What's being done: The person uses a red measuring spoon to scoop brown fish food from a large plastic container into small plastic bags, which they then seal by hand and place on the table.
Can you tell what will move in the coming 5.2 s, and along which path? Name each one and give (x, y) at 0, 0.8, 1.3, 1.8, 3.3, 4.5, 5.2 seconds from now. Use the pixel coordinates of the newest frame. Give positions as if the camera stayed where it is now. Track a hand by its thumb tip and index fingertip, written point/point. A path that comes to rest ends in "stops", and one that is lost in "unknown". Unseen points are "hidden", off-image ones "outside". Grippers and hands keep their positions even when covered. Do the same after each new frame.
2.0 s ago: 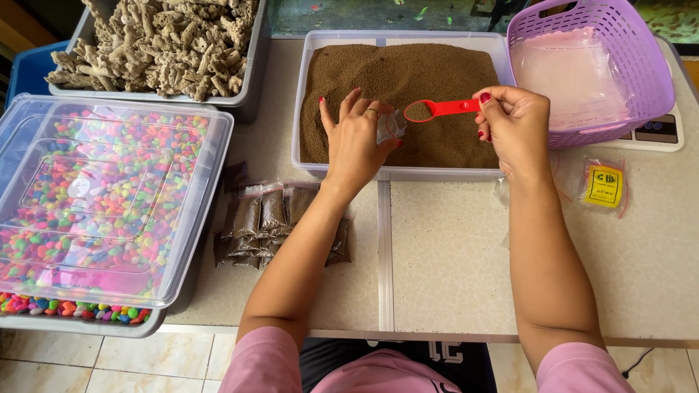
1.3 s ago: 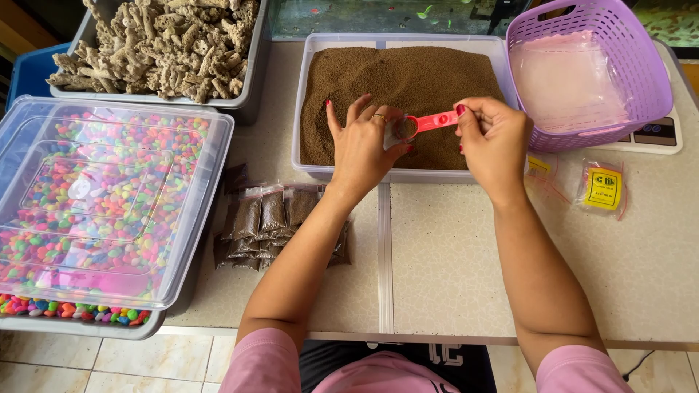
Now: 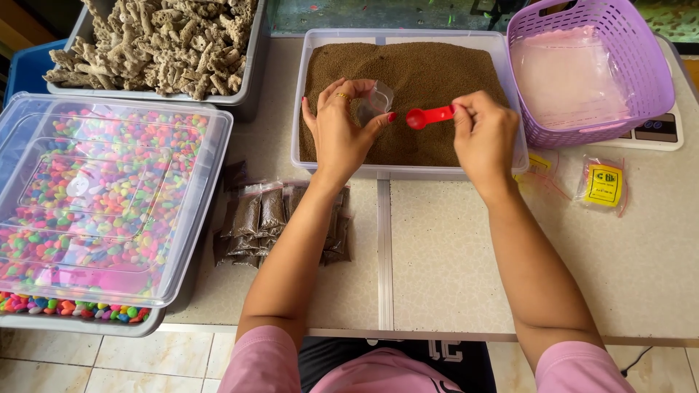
red measuring spoon: (431, 116) (430, 116) (445, 102) (436, 113) (424, 111) (434, 130) (443, 110)
small zip bag of brown fish food: (374, 104) (377, 112) (388, 119) (393, 124) (388, 118) stops
left hand: (394, 119)/(372, 91) (390, 134)/(375, 99) (396, 142)/(387, 110) (402, 145)/(392, 112) (408, 133)/(391, 103) (399, 128)/(383, 96) (395, 136)/(382, 103)
right hand: (458, 103)/(456, 104) (467, 105)/(461, 105) (487, 92)/(481, 91) (475, 99)/(469, 97) (460, 105)/(458, 109) (459, 115)/(453, 117) (481, 101)/(474, 100)

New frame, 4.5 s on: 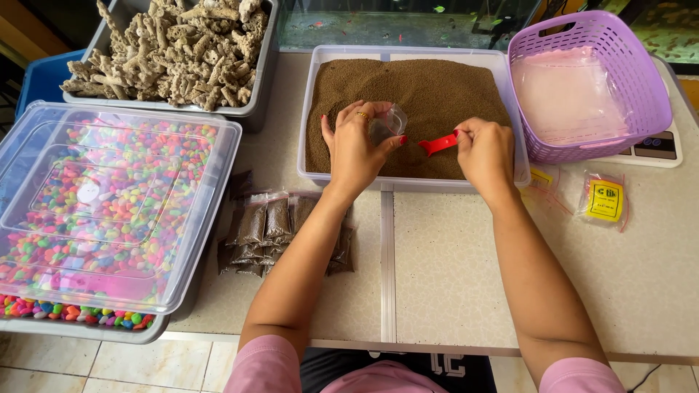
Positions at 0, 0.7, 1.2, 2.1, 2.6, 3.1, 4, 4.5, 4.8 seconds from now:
red measuring spoon: (437, 144) (445, 125) (440, 122) (442, 122) (433, 131) (418, 133) (433, 154) (440, 167) (440, 167)
small zip bag of brown fish food: (387, 124) (388, 129) (394, 133) (396, 134) (401, 138) (396, 136) (391, 123) (409, 140) (420, 145)
left hand: (402, 142)/(387, 112) (398, 150)/(387, 118) (402, 156)/(393, 122) (407, 154)/(395, 124) (411, 156)/(402, 126) (413, 152)/(400, 121) (414, 132)/(392, 112) (430, 146)/(404, 133) (433, 142)/(412, 133)
right hand: (461, 130)/(455, 132) (482, 117)/(476, 117) (482, 114)/(475, 111) (483, 114)/(475, 111) (465, 120)/(459, 119) (443, 133)/(445, 139) (455, 144)/(454, 143) (412, 163)/(419, 134) (427, 145)/(427, 138)

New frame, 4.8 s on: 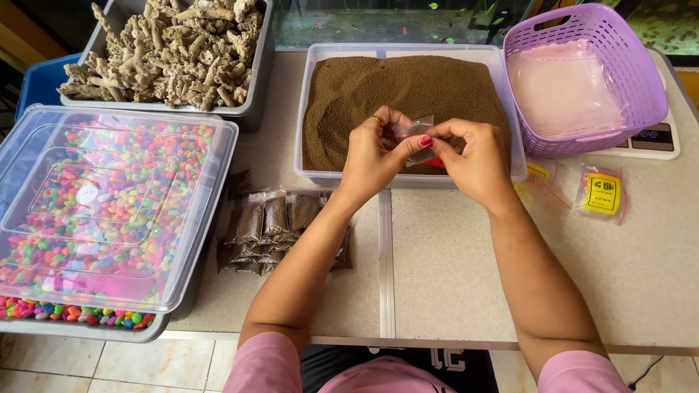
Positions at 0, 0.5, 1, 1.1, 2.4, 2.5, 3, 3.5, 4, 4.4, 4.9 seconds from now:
small zip bag of brown fish food: (417, 142) (421, 144) (421, 145) (421, 144) (420, 155) (421, 155) (422, 151) (431, 144) (438, 154) (466, 173) (341, 223)
left hand: (429, 138)/(409, 129) (416, 129)/(413, 129) (414, 129)/(414, 130) (414, 128)/(414, 130) (417, 139)/(418, 139) (418, 136)/(419, 138) (412, 133)/(415, 138) (435, 144)/(429, 125) (452, 170)/(440, 156) (468, 192)/(462, 182) (350, 234)/(342, 234)
right hand: (424, 141)/(424, 135) (431, 129)/(432, 127) (434, 131)/(432, 129) (431, 131)/(429, 129) (429, 136)/(428, 139) (430, 135)/(428, 138) (430, 137)/(432, 135) (438, 132)/(438, 134) (441, 138)/(442, 139) (467, 151)/(460, 152) (504, 125)/(509, 126)

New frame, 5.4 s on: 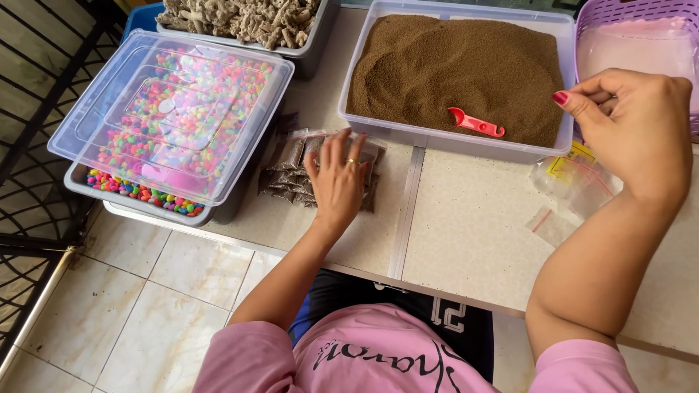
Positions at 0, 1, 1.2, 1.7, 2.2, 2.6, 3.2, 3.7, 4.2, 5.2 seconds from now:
small empty clear zip bag: (552, 227) (552, 227) (552, 224) (510, 230) (472, 100) (468, 95) (462, 77) (464, 85) (460, 92) (469, 82)
left hand: (366, 165)/(363, 138) (385, 184)/(383, 166) (381, 187)/(384, 173) (396, 193)/(398, 189) (461, 100)/(465, 98) (461, 90)/(457, 90) (460, 84)/(457, 84) (470, 92)/(462, 89) (465, 97)/(467, 92) (463, 87)/(461, 87)
right hand: (564, 94)/(571, 95) (666, 116)/(658, 105) (547, 225)/(560, 208) (512, 229)/(508, 231) (493, 88)/(482, 95) (469, 90)/(472, 98) (468, 79)/(465, 91) (473, 80)/(475, 73) (475, 76)/(481, 80) (480, 71)/(489, 67)

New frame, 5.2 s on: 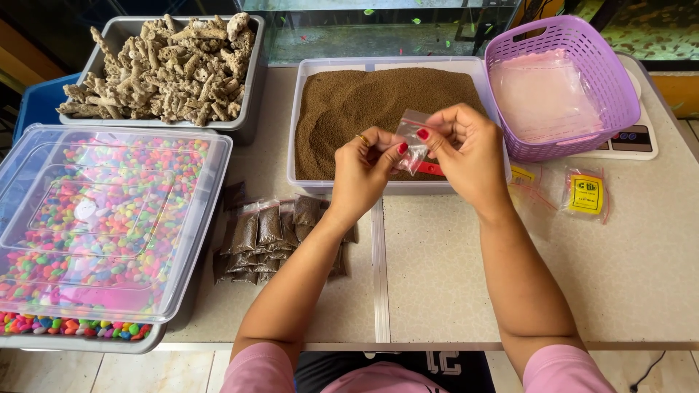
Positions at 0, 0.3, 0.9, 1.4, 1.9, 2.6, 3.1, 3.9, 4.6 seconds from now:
left hand: (407, 146)/(405, 145) (407, 146)/(405, 148) (415, 156)/(406, 151) (410, 143)/(409, 141) (404, 140)/(402, 138) (420, 152)/(405, 140) (420, 151)/(411, 147) (417, 149)/(408, 151) (409, 145)/(406, 137)
right hand: (419, 129)/(426, 123) (410, 140)/(412, 143) (414, 139)/(420, 146) (396, 169)/(400, 150) (411, 158)/(419, 158) (407, 150)/(428, 152) (419, 133)/(420, 137) (415, 139)/(416, 138) (424, 135)/(424, 134)

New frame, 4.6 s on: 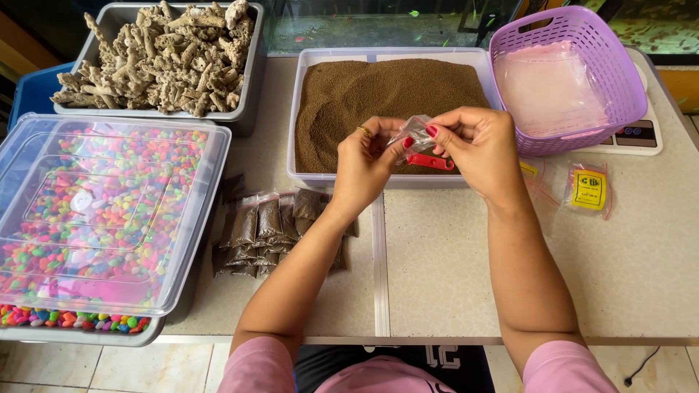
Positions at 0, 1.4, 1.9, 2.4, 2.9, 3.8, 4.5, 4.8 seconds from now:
left hand: (413, 138)/(409, 130) (400, 132)/(397, 129) (426, 159)/(408, 95) (427, 164)/(417, 115) (427, 167)/(422, 116) (422, 145)/(413, 133) (404, 142)/(399, 143) (420, 168)/(421, 113)
right hand: (427, 128)/(427, 127) (440, 119)/(443, 116) (427, 131)/(436, 128) (427, 135)/(423, 130) (421, 136)/(419, 136) (420, 133)/(417, 135) (426, 129)/(425, 125) (422, 132)/(421, 128)

